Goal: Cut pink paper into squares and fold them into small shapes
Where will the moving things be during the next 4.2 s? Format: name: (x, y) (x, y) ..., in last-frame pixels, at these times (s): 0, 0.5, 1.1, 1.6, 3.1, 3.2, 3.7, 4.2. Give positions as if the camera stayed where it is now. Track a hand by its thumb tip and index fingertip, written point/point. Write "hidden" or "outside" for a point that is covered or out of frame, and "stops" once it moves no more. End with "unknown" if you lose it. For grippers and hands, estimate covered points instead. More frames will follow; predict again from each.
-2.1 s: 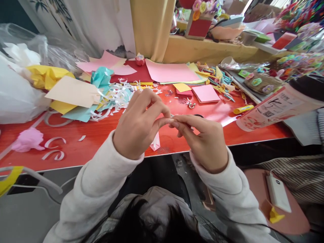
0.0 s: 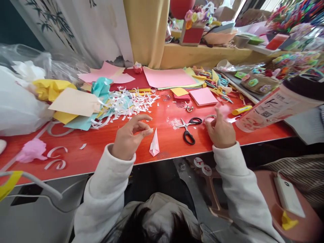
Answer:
left hand: (153, 129)/(150, 121) (161, 140)/(157, 135) (159, 149)/(153, 144) (153, 140)/(153, 136) (153, 141)/(153, 137) stops
right hand: (208, 122)/(217, 109) (164, 141)/(165, 141) (165, 136)/(165, 139) (159, 141)/(161, 142) (160, 141)/(160, 141) (160, 141)/(160, 142) (163, 136)/(167, 139) (158, 140)/(156, 144)

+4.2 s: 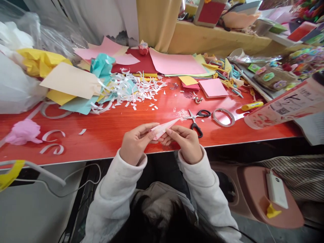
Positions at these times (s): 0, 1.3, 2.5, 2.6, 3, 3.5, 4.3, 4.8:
small pointed pink origami piece: (163, 129) (164, 133) (164, 134) (164, 134) (163, 130) (159, 128) (159, 124) (178, 94)
left hand: (158, 131)/(159, 125) (162, 136)/(163, 136) (163, 137)/(162, 137) (163, 136)/(162, 137) (163, 136)/(158, 134) (162, 133)/(158, 135) (157, 132)/(154, 126) (171, 100)/(172, 100)
right hand: (168, 129)/(163, 134) (166, 131)/(163, 130) (168, 130)/(162, 130) (167, 130)/(162, 130) (170, 128)/(164, 128) (164, 133)/(163, 132) (173, 132)/(168, 127) (218, 81)/(222, 75)

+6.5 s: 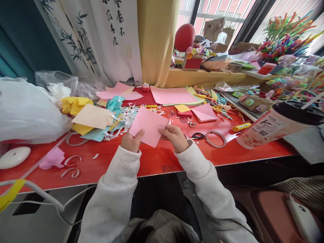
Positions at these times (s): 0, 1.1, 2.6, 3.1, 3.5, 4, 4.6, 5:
pink paper square: (149, 126) (156, 141) (161, 159) (164, 150) (160, 160) (164, 160) (164, 147) (164, 145)
left hand: (146, 129)/(142, 124) (155, 134)/(152, 132) (161, 146)/(154, 150) (165, 172)/(163, 184) (152, 146)/(151, 147) (156, 146)/(154, 151) (165, 160)/(163, 148) (164, 151)/(157, 138)
right hand: (158, 130)/(157, 128) (155, 134)/(159, 140) (155, 139)/(157, 141) (164, 128)/(167, 133) (152, 143)/(156, 145) (152, 143)/(154, 143) (164, 127)/(164, 130) (162, 134)/(165, 123)

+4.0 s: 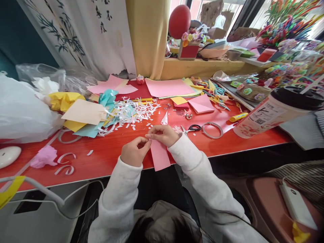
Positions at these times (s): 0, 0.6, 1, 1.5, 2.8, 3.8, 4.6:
pink paper square: (159, 153) (159, 140) (160, 138) (158, 139) (152, 156) (150, 159) (150, 159)
left hand: (151, 140)/(149, 144) (160, 153)/(157, 141) (159, 145)/(152, 131) (151, 133)/(145, 125) (142, 147)/(152, 143) (150, 145)/(150, 147) (150, 145)/(149, 147)
right hand: (146, 137)/(149, 137) (158, 119)/(159, 123) (157, 127)/(160, 115) (158, 131)/(161, 112) (152, 139)/(154, 142) (151, 141)/(151, 142) (151, 143)/(151, 144)

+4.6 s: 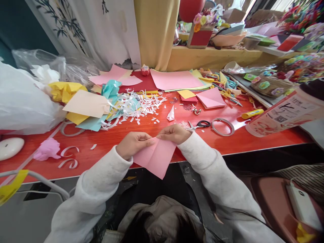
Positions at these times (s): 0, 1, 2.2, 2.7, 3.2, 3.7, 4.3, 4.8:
pink paper square: (156, 156) (156, 158) (158, 155) (159, 153) (152, 144) stops
left hand: (157, 141)/(155, 143) (158, 142)/(156, 145) (158, 143)/(151, 147) (154, 142)/(150, 148) (153, 135)/(153, 133) (152, 134)/(152, 127) (151, 135)/(151, 130) (153, 135)/(152, 132)
right hand: (158, 138)/(156, 139) (156, 138)/(156, 139) (156, 135)/(160, 139) (157, 132)/(163, 137) (160, 131)/(157, 125) (158, 131)/(155, 119) (156, 133)/(148, 127) (155, 135)/(151, 129)

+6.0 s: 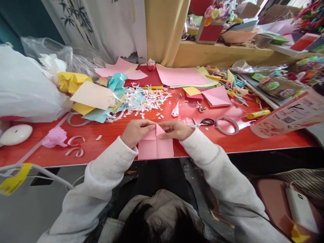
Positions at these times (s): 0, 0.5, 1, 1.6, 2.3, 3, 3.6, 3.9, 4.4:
pink paper square: (156, 142) (156, 143) (156, 141) (157, 142) (157, 146) (151, 143) (154, 139) (156, 125) (151, 136)
left hand: (156, 125)/(157, 126) (157, 124)/(157, 125) (156, 124)/(156, 125) (157, 123)/(157, 126) (160, 126)/(156, 129) (152, 119)/(148, 126) (159, 128)/(157, 129) (151, 121)/(148, 111) (155, 126)/(154, 121)
right hand: (160, 139)/(151, 128) (159, 138)/(155, 135) (161, 117)/(161, 134) (157, 131)/(159, 134) (156, 135)/(164, 138) (157, 135)/(165, 138) (158, 132)/(158, 129) (165, 118)/(167, 119) (160, 130)/(159, 125)

